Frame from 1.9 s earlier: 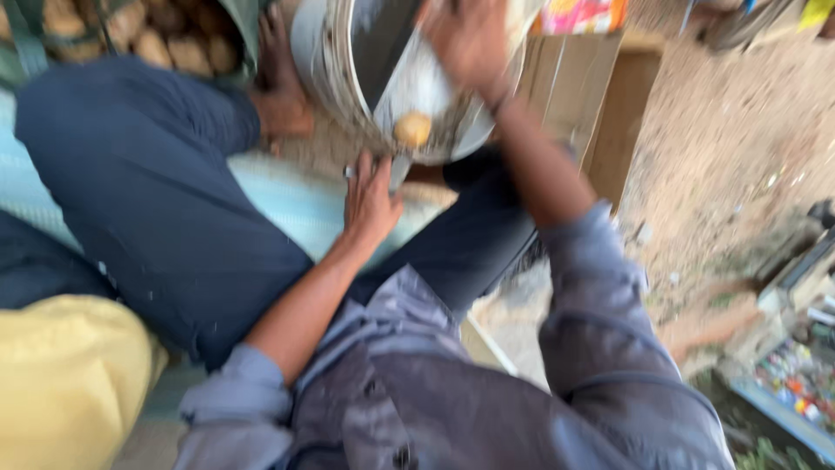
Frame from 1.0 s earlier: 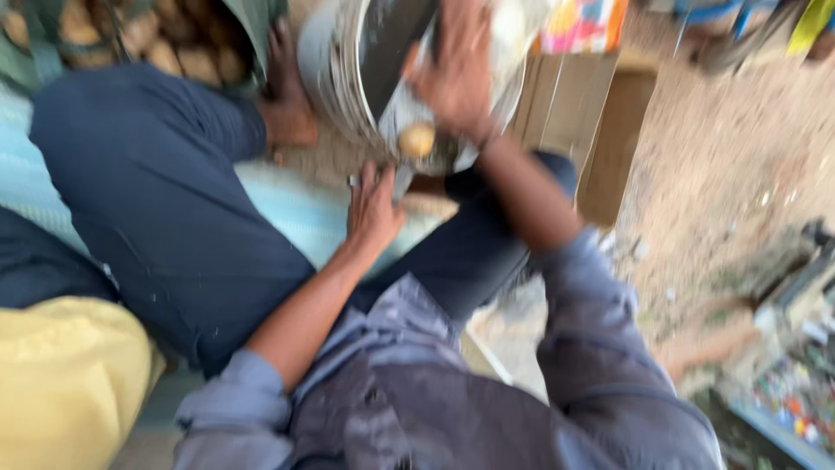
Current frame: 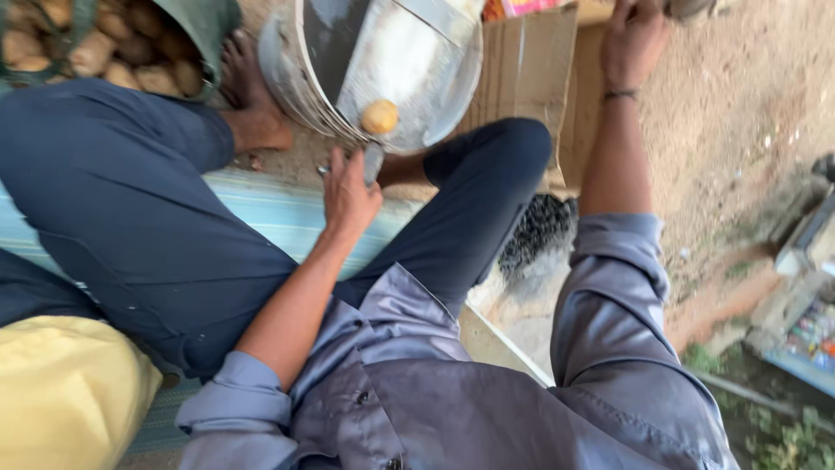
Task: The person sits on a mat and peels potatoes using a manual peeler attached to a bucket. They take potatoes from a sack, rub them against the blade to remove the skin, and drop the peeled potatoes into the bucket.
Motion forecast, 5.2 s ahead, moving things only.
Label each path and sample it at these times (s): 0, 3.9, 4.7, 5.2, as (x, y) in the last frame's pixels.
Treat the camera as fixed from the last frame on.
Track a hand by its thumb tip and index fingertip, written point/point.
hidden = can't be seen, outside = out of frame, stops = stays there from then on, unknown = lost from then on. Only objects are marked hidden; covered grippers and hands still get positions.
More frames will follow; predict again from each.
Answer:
left hand: (373, 183)/(360, 144) (381, 189)/(366, 148) (380, 190)/(366, 152) (321, 129)/(296, 117)
right hand: outside/(612, 17) (381, 7)/outside unknown

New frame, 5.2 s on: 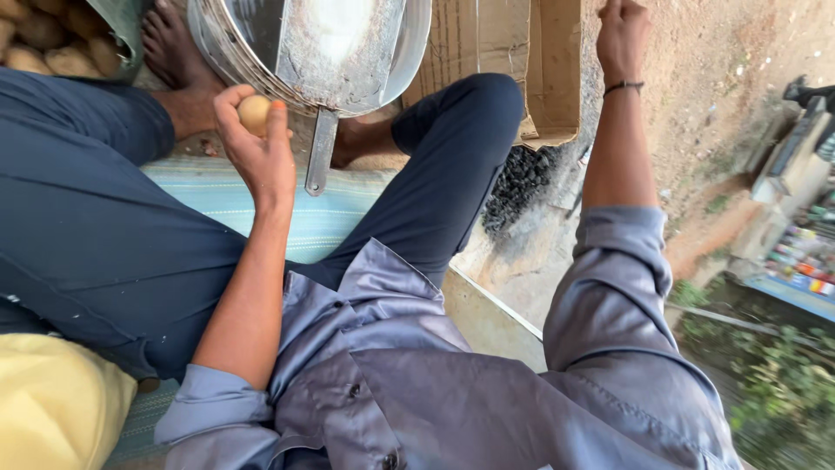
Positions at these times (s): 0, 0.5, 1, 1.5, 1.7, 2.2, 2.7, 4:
light brown potato: (256, 114) (359, 92) (368, 71) (372, 33) (374, 18) outside outside outside
left hand: (291, 108)/(263, 95) (360, 124)/(336, 68) (364, 144)/(336, 123) (363, 155)/(343, 126) (364, 151)/(334, 112) (362, 153)/(337, 124) stops
right hand: outside/(605, 12) (355, 124)/(361, 76) (377, 71)/(373, 40) outside (401, 8)/outside outside outside outside

